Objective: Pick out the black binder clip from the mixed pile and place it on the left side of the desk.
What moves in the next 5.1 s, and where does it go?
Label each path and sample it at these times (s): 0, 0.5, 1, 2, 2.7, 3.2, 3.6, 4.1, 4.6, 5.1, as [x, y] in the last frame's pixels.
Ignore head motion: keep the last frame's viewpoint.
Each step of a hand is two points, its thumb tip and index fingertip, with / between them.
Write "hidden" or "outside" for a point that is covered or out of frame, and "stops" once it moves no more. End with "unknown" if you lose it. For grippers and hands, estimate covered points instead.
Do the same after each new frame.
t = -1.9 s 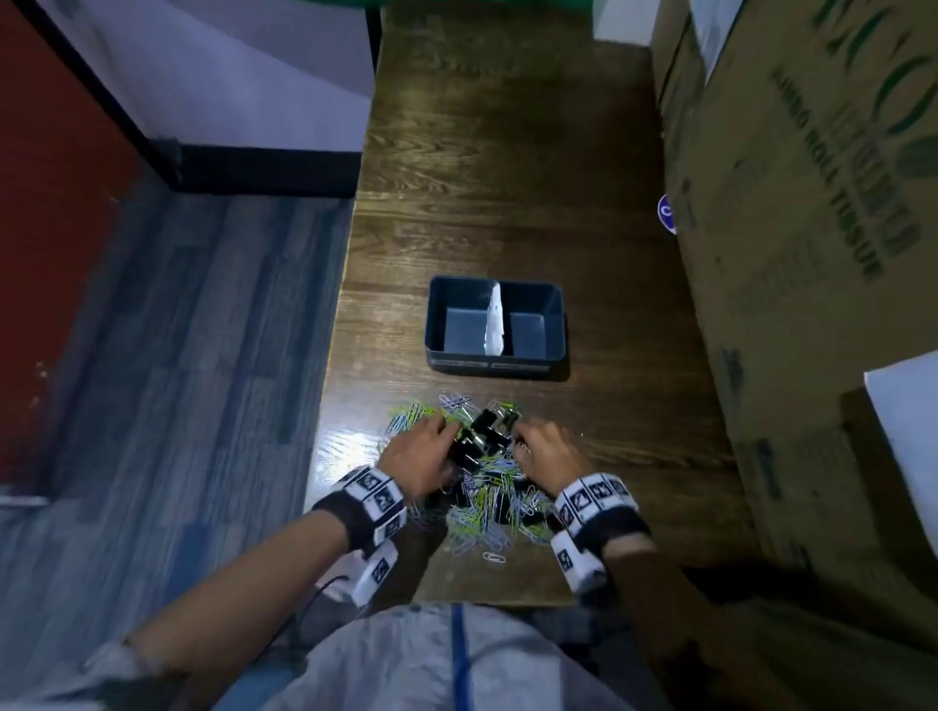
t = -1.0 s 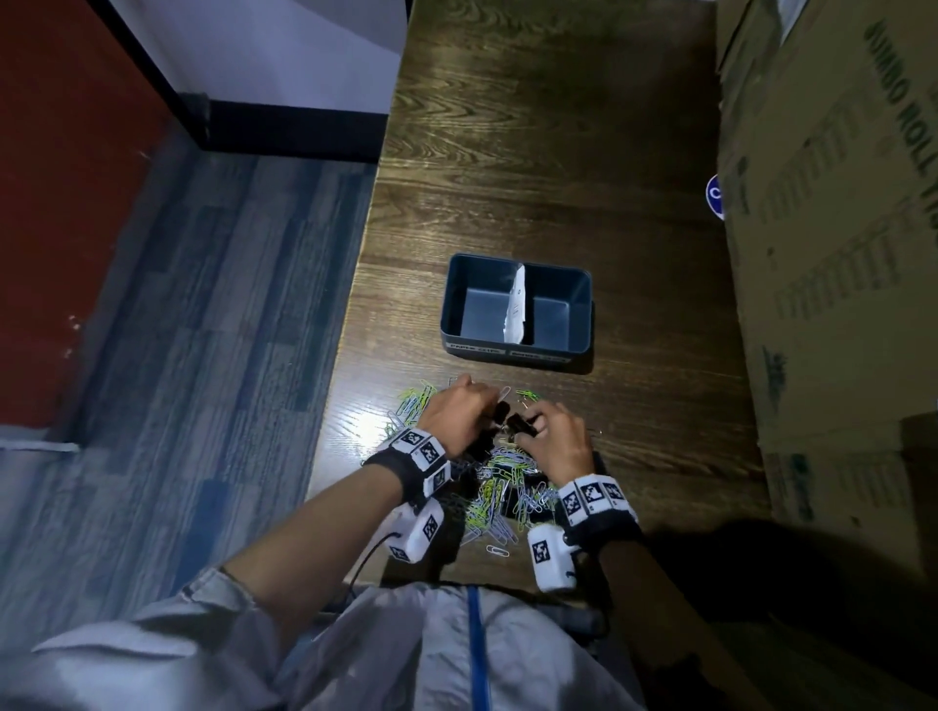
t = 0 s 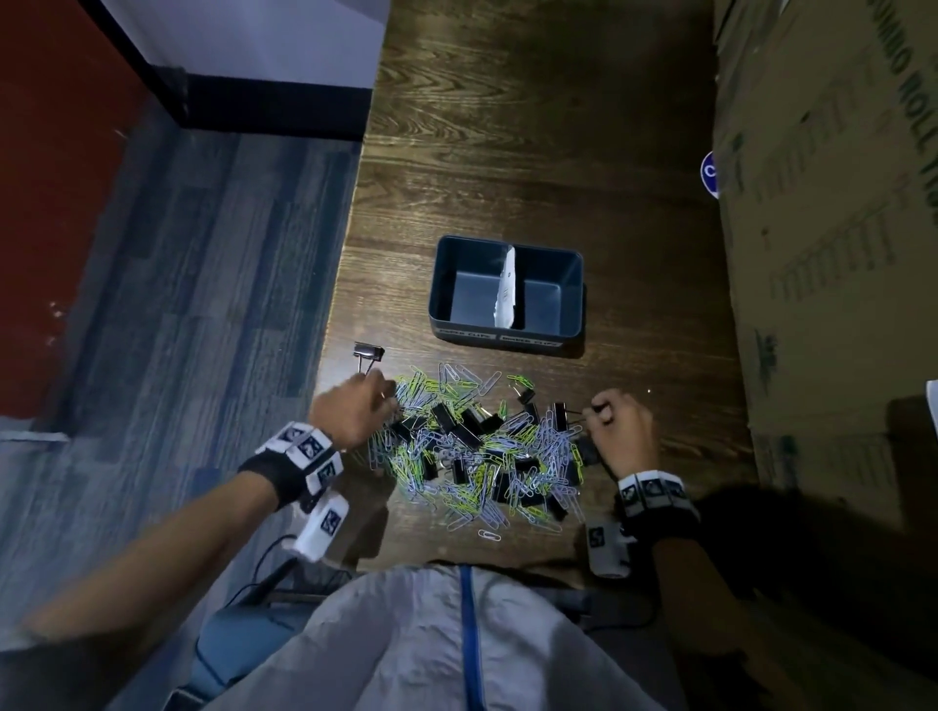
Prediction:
black binder clip: [444, 416] [445, 417] [425, 390] [349, 419] stops
black binder clip: hidden hidden hidden hidden [446, 418] [394, 388] [361, 385] [367, 391] stops
black binder clip: hidden hidden hidden hidden hidden hidden hidden hidden [463, 427] [437, 399]
black binder clip: [560, 416] [546, 415] [566, 391] [659, 409] stops
black binder clip: [588, 452] hidden hidden [577, 443] [549, 437] [580, 411] [636, 425] [633, 442] stops
small black binder clip: [526, 396] [526, 396] [526, 396] [526, 396] [526, 396] [526, 396] [526, 396] [526, 396] [533, 411] [558, 394]
left hand: [399, 403]/[381, 388] [444, 428]/[448, 410] [414, 384]/[416, 378] [393, 459]/[391, 442] [445, 434]/[442, 408] [401, 401]/[397, 381] [369, 401]/[365, 377] [469, 427]/[448, 377] [459, 450]/[462, 412] [443, 413]/[447, 387]
right hand: [588, 415]/[593, 403] [525, 429]/[543, 405] [552, 398]/[558, 384] [573, 459]/[588, 439] [540, 443]/[550, 430] [581, 415]/[592, 407] [640, 430]/[642, 417] [523, 413]/[527, 378] [523, 422]/[522, 397] [554, 400]/[555, 388]

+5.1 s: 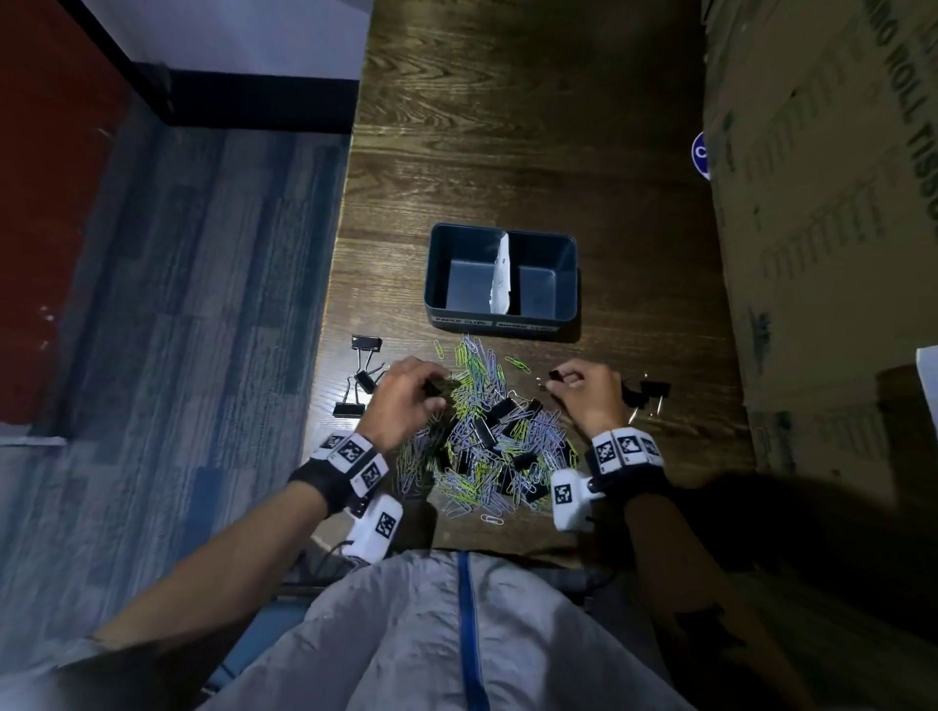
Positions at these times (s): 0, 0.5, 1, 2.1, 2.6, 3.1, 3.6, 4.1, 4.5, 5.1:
black binder clip: [435, 387] [380, 379] [391, 390] stops
black binder clip: [501, 409] [501, 409] [501, 409] [501, 409] [501, 409] [509, 406] [473, 394] [381, 361] stops
small black binder clip: [555, 377] [600, 399] [593, 405] stops
black binder clip: hidden hidden [567, 450] [557, 440] [551, 435] [605, 399] [626, 387] [601, 388] stops
black binder clip: hidden [532, 405] [532, 405] [532, 405] [532, 405] [532, 405] [532, 405] [531, 402] [544, 404] [551, 412]
left hand: [443, 400]/[445, 375] [386, 392]/[383, 376] [469, 462]/[499, 433] [373, 462]/[372, 432] [441, 439]/[447, 410] [493, 426]/[514, 388] [482, 402]/[482, 389] [379, 372]/[387, 360] [407, 426]/[406, 403] [460, 438]/[484, 400]
right hand: [552, 384]/[552, 372] [621, 397]/[627, 383] [552, 467]/[560, 446] [540, 452]/[549, 432] [541, 448]/[546, 428] [598, 407]/[602, 393] [623, 393]/[622, 380] [533, 415]/[518, 394] [551, 419]/[537, 397] [540, 425]/[549, 417]

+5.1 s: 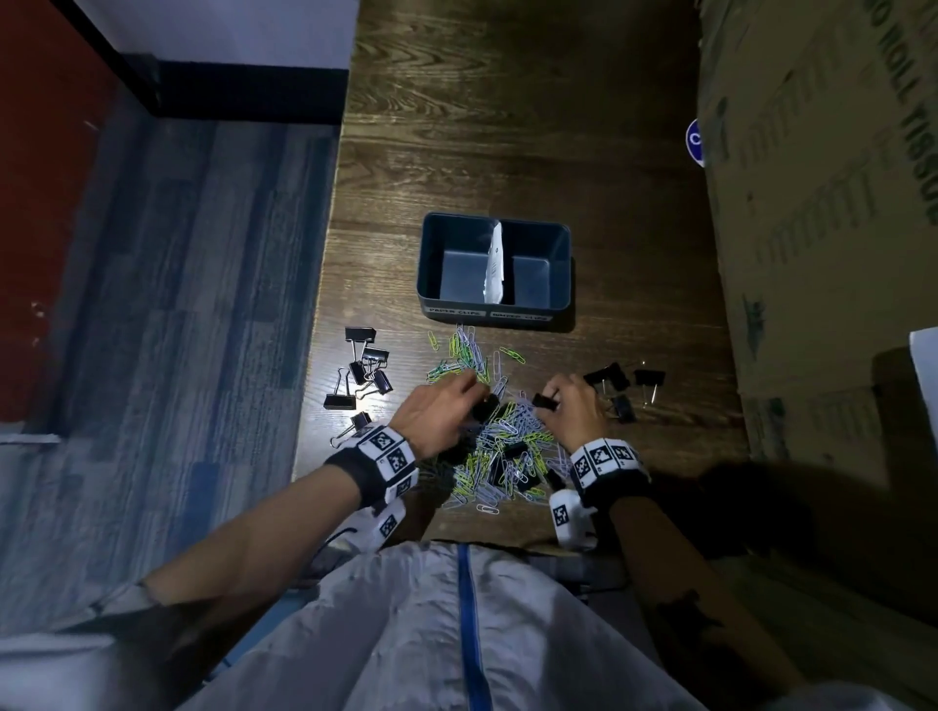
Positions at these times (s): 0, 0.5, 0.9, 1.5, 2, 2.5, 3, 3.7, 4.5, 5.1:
black binder clip: [484, 408] [494, 408] [494, 406] [487, 411] [486, 404] [476, 395] [467, 401] [398, 374] [384, 395] [362, 374]
black binder clip: [545, 402] [550, 393] [572, 384] [594, 378] stops
black binder clip: [554, 479] [554, 479] [554, 479] [554, 479] [549, 464] [545, 447] [548, 443] [574, 418] [599, 411] [633, 406]
left hand: [455, 429]/[478, 391] [484, 434]/[493, 398] [457, 434]/[485, 396] [472, 442]/[490, 399] [480, 425]/[481, 389] [481, 406]/[486, 384] [468, 411]/[474, 392] [406, 383]/[407, 367] [387, 408]/[387, 393] [428, 454]/[430, 453]
right hand: [535, 416]/[544, 407] [537, 396]/[543, 394] [562, 390]/[564, 382] [602, 422]/[606, 411] [548, 475]/[545, 448] [541, 459]/[535, 449] [529, 450]/[541, 451] [559, 432]/[562, 402] [581, 419]/[585, 402] [533, 484]/[535, 470]

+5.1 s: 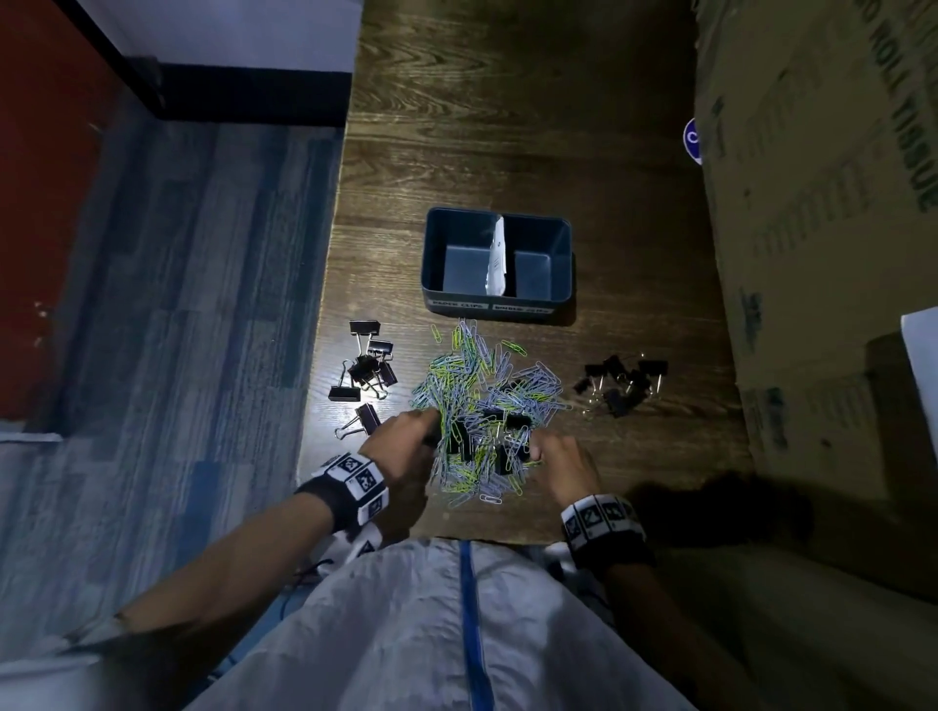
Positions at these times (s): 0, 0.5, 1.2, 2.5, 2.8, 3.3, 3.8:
black binder clip: [462, 440] [470, 437] [485, 440] [488, 405] [417, 365] [410, 354] [442, 356]
black binder clip: [517, 421] [517, 421] [555, 424] [586, 391] [623, 383] [633, 381] [643, 377]
left hand: [432, 444]/[434, 443] [460, 451]/[474, 412] [478, 454]/[487, 427] [467, 421]/[477, 405] [425, 384]/[425, 365] [421, 361]/[426, 356] [438, 368]/[448, 352]
right hand: [535, 474]/[537, 460] [514, 443]/[527, 423] [535, 438]/[542, 409] [572, 403]/[580, 383] [607, 394]/[617, 378] [626, 390]/[627, 380] [635, 386]/[635, 369]

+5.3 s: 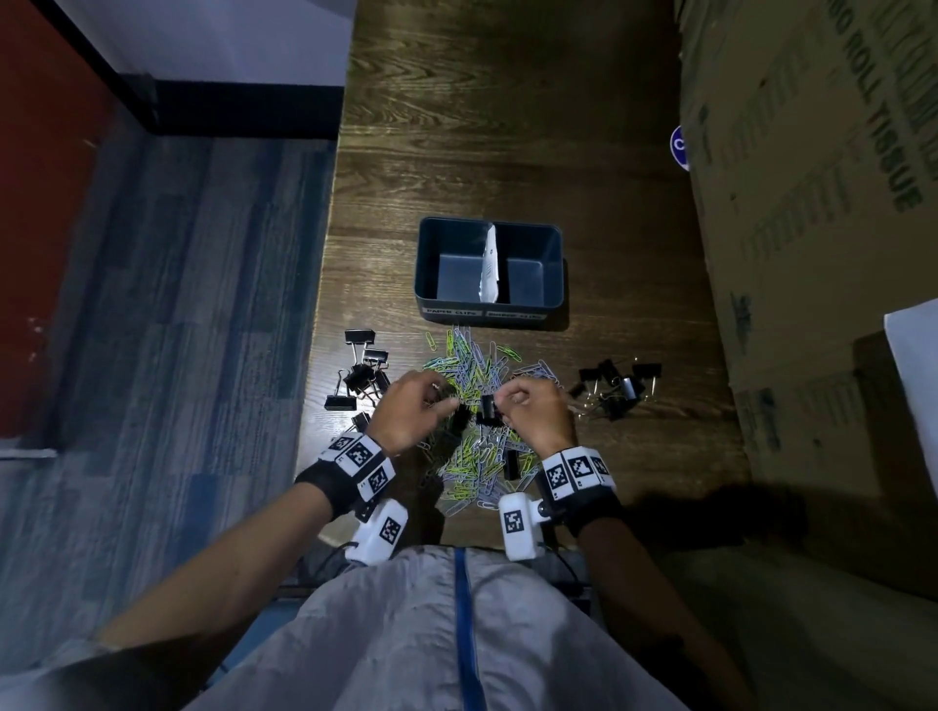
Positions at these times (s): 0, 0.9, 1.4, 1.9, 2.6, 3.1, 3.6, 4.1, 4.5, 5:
black binder clip: [444, 393] [376, 346] hidden hidden hidden hidden hidden hidden hidden hidden
black binder clip: [460, 419] [460, 419] [464, 414] [459, 404] [420, 382] [364, 337] [411, 324] stops
black binder clip: [488, 419] [488, 419] [488, 419] [488, 419] [488, 419] [488, 419] [488, 419] [484, 425] [486, 425] [464, 406]
black binder clip: hidden hidden [505, 392] [508, 398] [511, 401] [573, 363] [611, 371] stops
black binder clip: [531, 433] [531, 433] [531, 433] [531, 433] [531, 433] [531, 433] [531, 433] [520, 437] [519, 432] [543, 398]
left hand: [458, 401]/[447, 388] [378, 355]/[369, 341] [438, 436]/[465, 403] [456, 432]/[450, 394] [424, 406]/[411, 380] [370, 352]/[351, 336] [422, 417]/[424, 394] [455, 444]/[476, 427] [465, 447]/[490, 418] [461, 425]/[472, 404]
right hand: [501, 398]/[495, 399] [537, 401]/[539, 373] [508, 409]/[518, 395] [512, 412]/[510, 405] [499, 418]/[516, 402] [562, 365]/[569, 359] [603, 382]/[609, 366] [512, 453]/[520, 431] [512, 444]/[512, 415] [539, 416]/[534, 393]

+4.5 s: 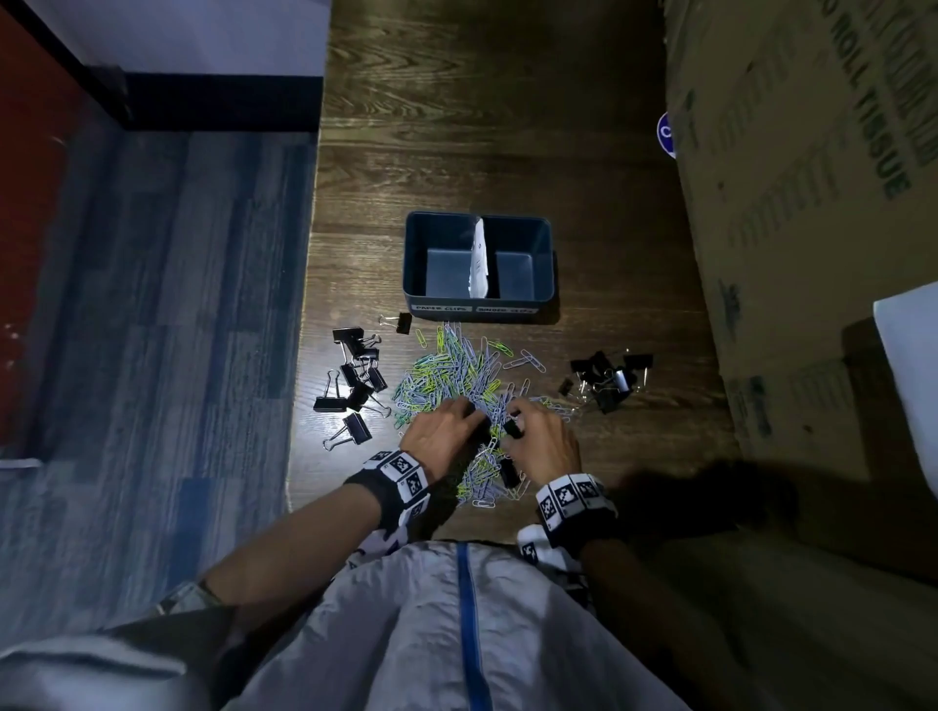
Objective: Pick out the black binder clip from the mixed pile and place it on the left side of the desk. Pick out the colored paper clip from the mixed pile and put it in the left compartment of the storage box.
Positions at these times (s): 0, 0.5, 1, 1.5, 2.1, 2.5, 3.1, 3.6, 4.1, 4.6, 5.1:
black binder clip: [479, 425] [457, 405] [376, 346] [384, 365] [390, 359] stops
black binder clip: [481, 437] [481, 437] [481, 437] [481, 437] [481, 437] [486, 427] [478, 405] [372, 353] [365, 350] [386, 333] [386, 333]
black binder clip: [513, 430] [536, 395] [574, 383] [627, 374] [626, 372] [626, 372] [626, 372] hidden hidden hidden hidden
black binder clip: [509, 472] [509, 472] [509, 472] [509, 472] [505, 465] [507, 452] [530, 415] [576, 369] [625, 374] stops
left hand: [459, 445]/[483, 414] [454, 423]/[464, 402] [376, 359]/[378, 338] [367, 382]/[377, 357] [452, 489]/[448, 447] [472, 449]/[484, 423] [469, 421]/[473, 411] [379, 360]/[373, 347] [363, 366]/[362, 345] [424, 411]/[431, 371] [453, 426]/[457, 379]
right hand: [506, 439]/[505, 411] [532, 411]/[526, 389] [560, 390]/[563, 376] [620, 380]/[621, 368] [495, 479]/[517, 460] [499, 469]/[510, 457] [524, 424]/[528, 428] [582, 371]/[573, 362] [624, 384]/[618, 366] [570, 402]/[559, 393] [529, 420]/[527, 397]

